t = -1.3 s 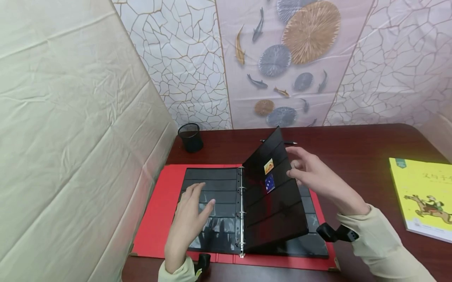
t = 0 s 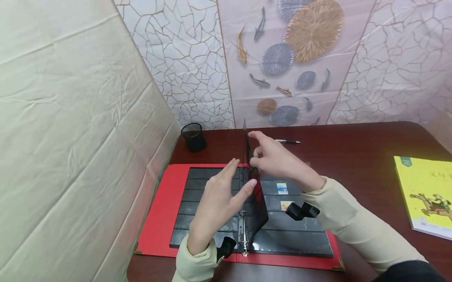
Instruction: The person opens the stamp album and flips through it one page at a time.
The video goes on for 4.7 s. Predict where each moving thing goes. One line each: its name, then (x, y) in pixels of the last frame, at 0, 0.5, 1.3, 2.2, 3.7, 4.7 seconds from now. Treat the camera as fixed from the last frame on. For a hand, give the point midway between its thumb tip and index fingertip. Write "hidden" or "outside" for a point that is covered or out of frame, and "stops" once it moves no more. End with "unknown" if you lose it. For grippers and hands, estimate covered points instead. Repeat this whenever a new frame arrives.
black album page with orange and dark blue stamps: (254, 194) (243, 192) (232, 196) (222, 194) (208, 203) (209, 206)
left hand: (251, 170) (248, 179) (241, 198) (219, 195) (183, 201) (181, 210)
right hand: (254, 147) (240, 145) (219, 152) (238, 150) (293, 173) (294, 179)

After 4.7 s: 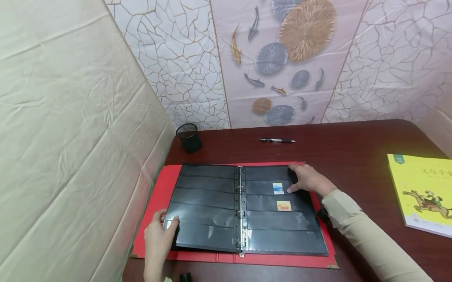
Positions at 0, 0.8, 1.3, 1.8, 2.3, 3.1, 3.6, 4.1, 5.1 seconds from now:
left hand: (177, 212) (182, 223) (183, 225) (183, 225) (183, 225) (183, 226) (183, 225) (183, 225) (183, 221)
right hand: (290, 179) (290, 179) (290, 179) (290, 179) (292, 180) (292, 179) (293, 176) (303, 173) (312, 187)

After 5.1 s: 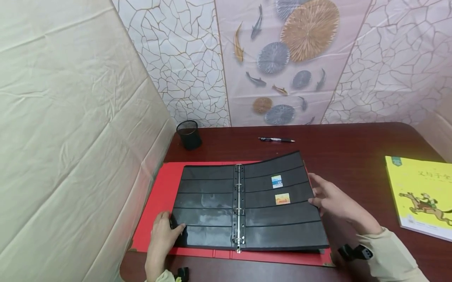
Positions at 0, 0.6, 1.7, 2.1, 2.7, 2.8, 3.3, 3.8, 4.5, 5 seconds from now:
black album page with light blue and orange stamps: (280, 204) (277, 200) (265, 193) (262, 191) (254, 190) (251, 191) (239, 191) (231, 192) (228, 188) (219, 189)
left hand: (182, 218) (187, 207) (213, 184) (223, 179) (241, 180) (244, 182) (248, 189) (241, 194) (231, 194) (218, 198)
right hand: (311, 186) (305, 177) (286, 156) (277, 153) (257, 148) (254, 148) (238, 147) (227, 152) (237, 149) (264, 159)

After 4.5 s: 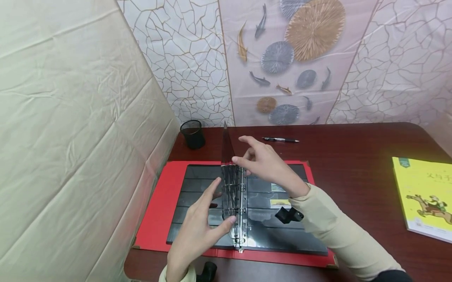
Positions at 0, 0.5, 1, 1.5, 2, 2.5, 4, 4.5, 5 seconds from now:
black album page with light blue and orange stamps: (230, 188) (221, 190) (213, 193) (209, 196) (207, 198) (205, 202) (209, 205) stops
left hand: (233, 194) (220, 198) (204, 196) (195, 197) (186, 198) (178, 201) (185, 217) (187, 224) (189, 225)
right hand: (240, 149) (267, 159) (281, 163) (290, 170) (293, 176) (294, 177) (294, 183) (295, 182) (300, 172)

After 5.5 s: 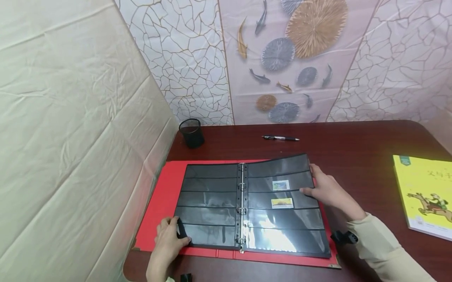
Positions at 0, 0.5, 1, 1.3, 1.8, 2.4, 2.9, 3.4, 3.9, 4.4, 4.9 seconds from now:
black album page with green-blue and yellow stamps: (282, 205) (283, 204) (282, 200) (278, 198) (275, 195) (263, 190) (254, 192) (243, 195) (235, 190) (227, 189) (219, 191)
left hand: (189, 227) (189, 227) (190, 221) (189, 215) (195, 198) (216, 182) (233, 185) (256, 197) (243, 194) (223, 191) (207, 194)
right hand: (308, 176) (312, 184) (311, 177) (305, 172) (299, 163) (276, 152) (255, 153) (236, 154) (229, 155) (238, 148) (276, 162)

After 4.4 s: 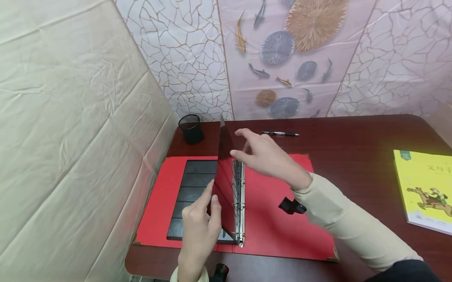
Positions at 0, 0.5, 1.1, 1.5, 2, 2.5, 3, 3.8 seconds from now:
black album page with green-blue and yellow stamps: (226, 185) (218, 187) (210, 192) (207, 193) (205, 197) (206, 199) (207, 201) (209, 202)
left hand: (221, 186) (206, 190) (188, 196) (178, 198) (175, 204) (175, 209) (178, 214) (183, 222)
right hand: (237, 144) (276, 158) (284, 169) (285, 167) (284, 172) (284, 174) stops

